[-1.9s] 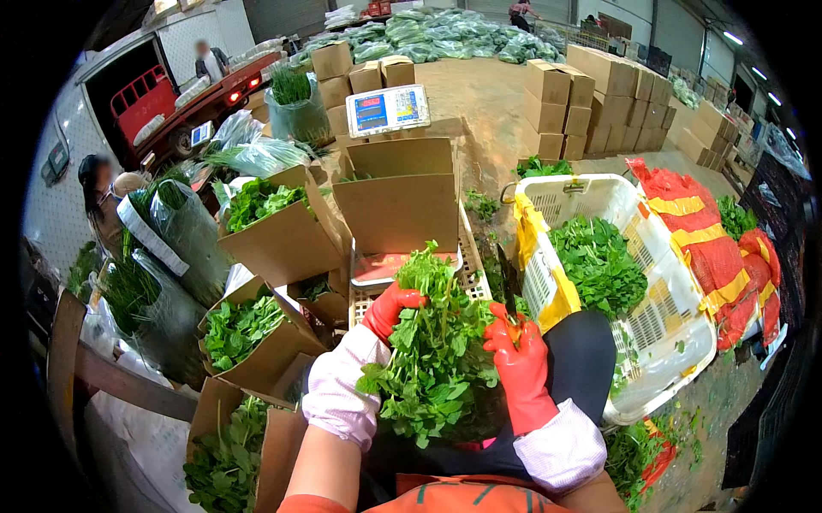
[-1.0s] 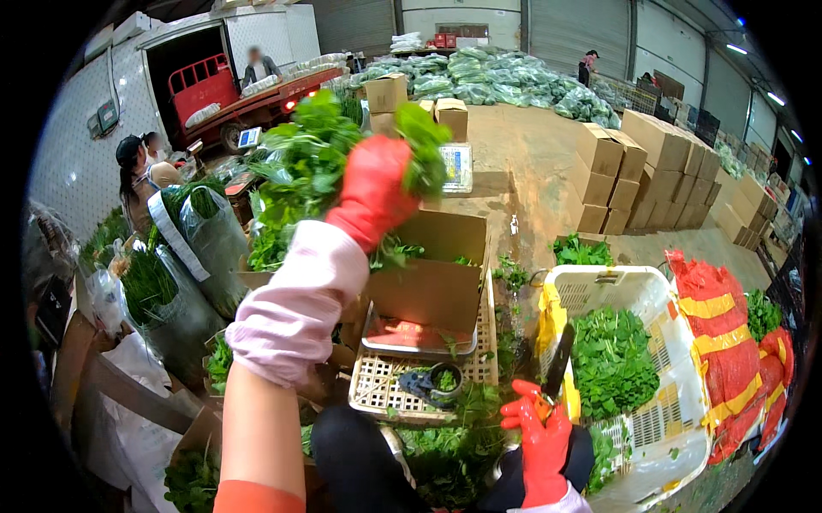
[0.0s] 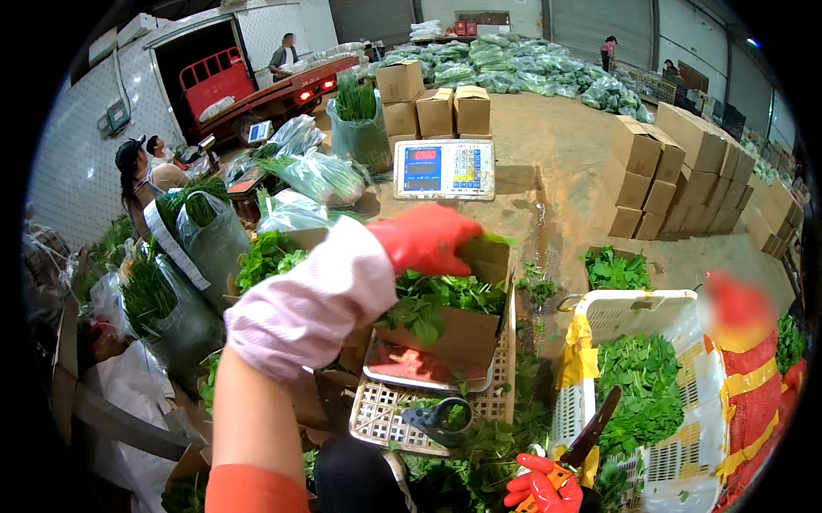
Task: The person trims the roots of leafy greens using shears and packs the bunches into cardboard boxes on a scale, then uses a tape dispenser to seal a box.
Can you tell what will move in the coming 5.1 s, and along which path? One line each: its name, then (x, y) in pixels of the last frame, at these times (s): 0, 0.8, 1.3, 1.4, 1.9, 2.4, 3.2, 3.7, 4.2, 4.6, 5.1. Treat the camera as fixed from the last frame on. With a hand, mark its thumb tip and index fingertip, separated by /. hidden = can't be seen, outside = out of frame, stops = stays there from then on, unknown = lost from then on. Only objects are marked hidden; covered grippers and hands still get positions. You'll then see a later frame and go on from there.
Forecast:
bunch of leafy greens: (439, 292) (450, 287) (453, 291) (459, 289) (468, 270) (427, 271) stops
orange-handled knife: (578, 451) (575, 445) (579, 440) (580, 438) (590, 426) (562, 430) (489, 471) (502, 432) (505, 417) (494, 416) (480, 426)
left hand: (465, 276)/(474, 240) (410, 315)/(407, 308) (420, 318)/(455, 282) (420, 317)/(453, 284) (441, 305)/(446, 289) (432, 296)/(451, 231) (431, 368)/(437, 351) (399, 348)/(402, 329) (417, 352)/(421, 333) (435, 331)/(427, 290) (423, 305)/(421, 296)

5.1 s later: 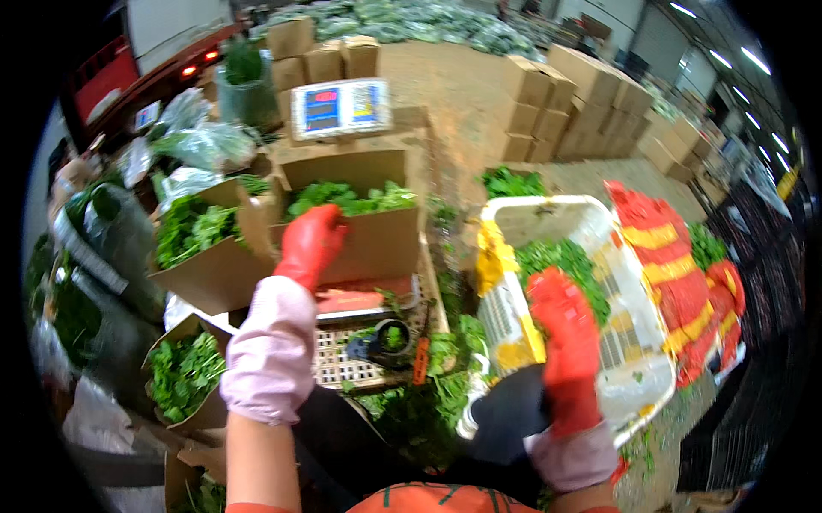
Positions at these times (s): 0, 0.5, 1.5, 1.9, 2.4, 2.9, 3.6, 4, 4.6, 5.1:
bunch of leafy greens: hidden (566, 387) (516, 406) (511, 391) (530, 385) (603, 314) (571, 280) (573, 258) (567, 283) (556, 294)
left hand: (345, 228)/(341, 221) (362, 290)/(361, 260) (349, 307)/(353, 287) (353, 310)/(360, 290) (353, 312)/(359, 290) (372, 317)/(383, 296) (377, 328)/(387, 305) (374, 330)/(385, 307) (382, 332)/(392, 312) (383, 334)/(392, 314)
right hand: (547, 311)/(549, 281) (588, 361)/(590, 357) (536, 391)/(545, 387) (514, 406)/(537, 389) (551, 405)/(556, 396) (608, 307)/(600, 300) (539, 290)/(554, 251) (576, 263)/(583, 254) (544, 286)/(571, 269) (532, 304)/(538, 290)

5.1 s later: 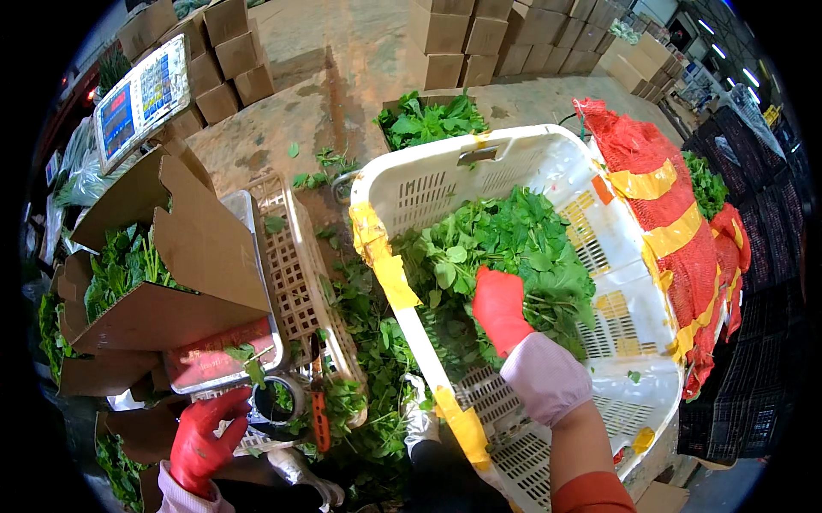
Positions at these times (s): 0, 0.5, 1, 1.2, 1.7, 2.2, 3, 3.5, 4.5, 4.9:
bunch of leafy greens: (514, 276) (515, 278) (548, 262) (484, 279) (465, 279) (532, 289) outside (272, 509) (253, 509) (279, 491)
right hand: (480, 295)/(487, 272) (484, 302)/(483, 266) (526, 259)/(541, 247) (472, 280)/(488, 265) (433, 279)/(446, 262) (549, 272)/(536, 250) outside/(179, 453) (263, 475)/(247, 452) (237, 496)/(232, 451) (265, 429)/(251, 405)

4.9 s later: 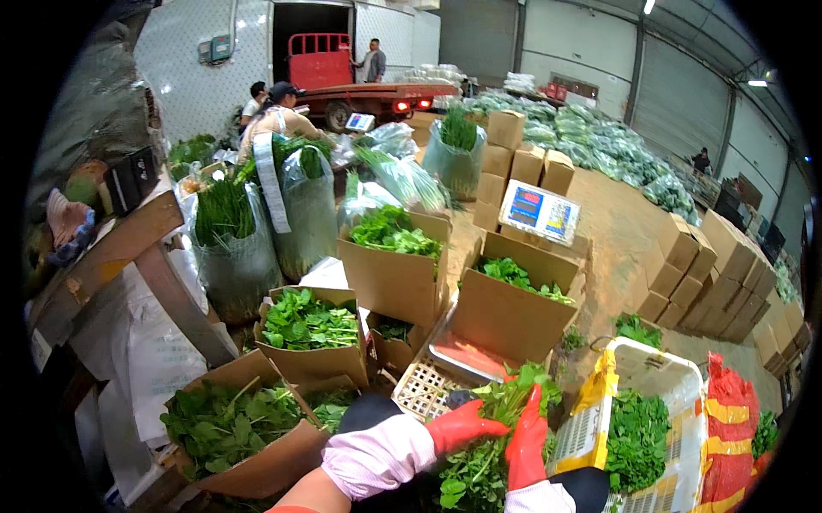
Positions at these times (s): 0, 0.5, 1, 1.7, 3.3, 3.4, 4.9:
orange-handled knife: hidden hidden hidden (506, 419) (493, 454) (499, 453) (537, 444)
bunch of leafy greens: (498, 430) (504, 420) (498, 435) (451, 371) (474, 417) (476, 422) (483, 439)
left hand: (503, 430)/(511, 413) (508, 431)/(514, 405) (509, 446)/(519, 406) (466, 385)/(463, 368) (477, 436)/(476, 428) (477, 442)/(477, 434) (490, 433)/(499, 417)
right hand: (537, 394)/(515, 388) (486, 407)/(500, 391) (506, 407)/(513, 387) (499, 447)/(504, 447) (481, 467)/(488, 462) (482, 465)/(490, 458) (504, 465)/(516, 454)

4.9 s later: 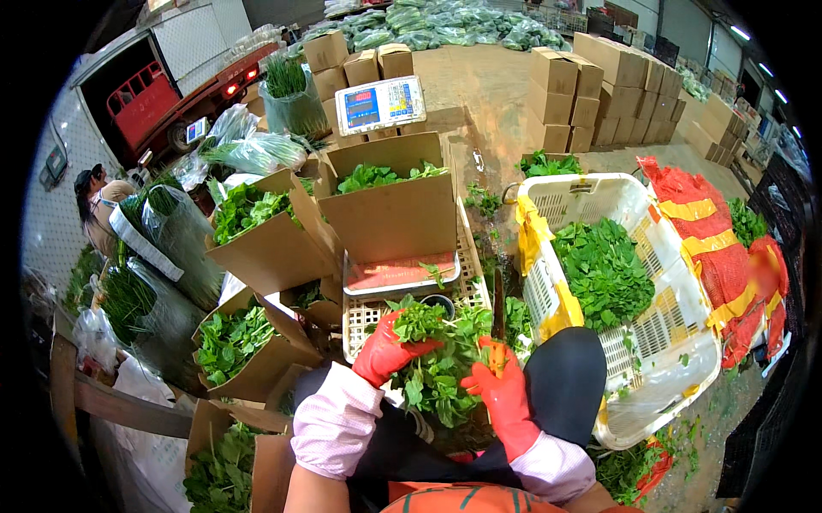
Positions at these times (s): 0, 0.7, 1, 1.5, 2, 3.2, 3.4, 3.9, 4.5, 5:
orange-handled knife: (497, 327) (443, 259) (441, 309) (435, 285) (432, 289) (430, 293) (492, 224) (492, 214) (460, 257) (446, 255)
bunch of leafy greens: (434, 353) (428, 340) (428, 359) (429, 314) (423, 324) (428, 339) (413, 325) (421, 341) (446, 356) (439, 334)
left hand: (438, 343)/(437, 322) (414, 305)/(416, 297) (430, 311)/(434, 299) (441, 312)/(443, 294) (445, 318)/(442, 297) (413, 300)/(415, 294) (378, 291)/(390, 281) (365, 315)/(386, 287) (460, 332)/(459, 286) (442, 307)/(437, 283)
right hand: (476, 365)/(483, 346) (450, 308)/(459, 277) (433, 344)/(438, 310) (446, 327)/(449, 316) (448, 325)/(443, 311) (429, 317)/(428, 306) (478, 260)/(476, 255) (477, 259)/(474, 251) (451, 303)/(455, 287) (452, 302)/(449, 285)

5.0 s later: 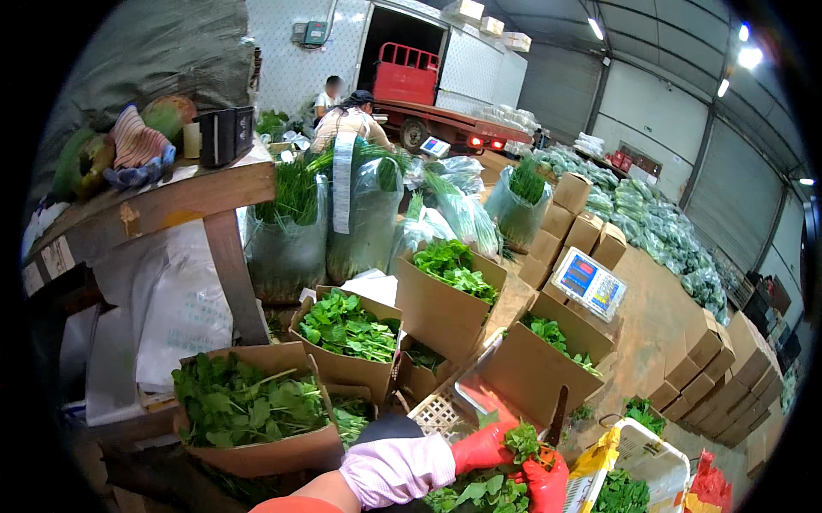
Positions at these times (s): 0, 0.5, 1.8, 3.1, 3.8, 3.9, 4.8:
orange-handled knife: (555, 430) (553, 428) (558, 439) (572, 441) hidden hidden (621, 444)
bunch of leafy greens: (501, 472) (507, 466) (516, 463) (518, 460) (533, 474) (534, 478) (534, 444)
left hand: (522, 458)/(533, 442) (522, 466)/(539, 420) (519, 494)/(534, 485) (539, 477)/(548, 457) (519, 453)/(540, 448) (554, 502)/(568, 476) (570, 445)/(579, 416)
right hand: (529, 461)/(535, 449) (527, 461)/(547, 442) (531, 464)/(534, 458) (543, 463)/(542, 460) (551, 458)/(551, 454) (548, 458)/(548, 454) (597, 443)/(595, 438)

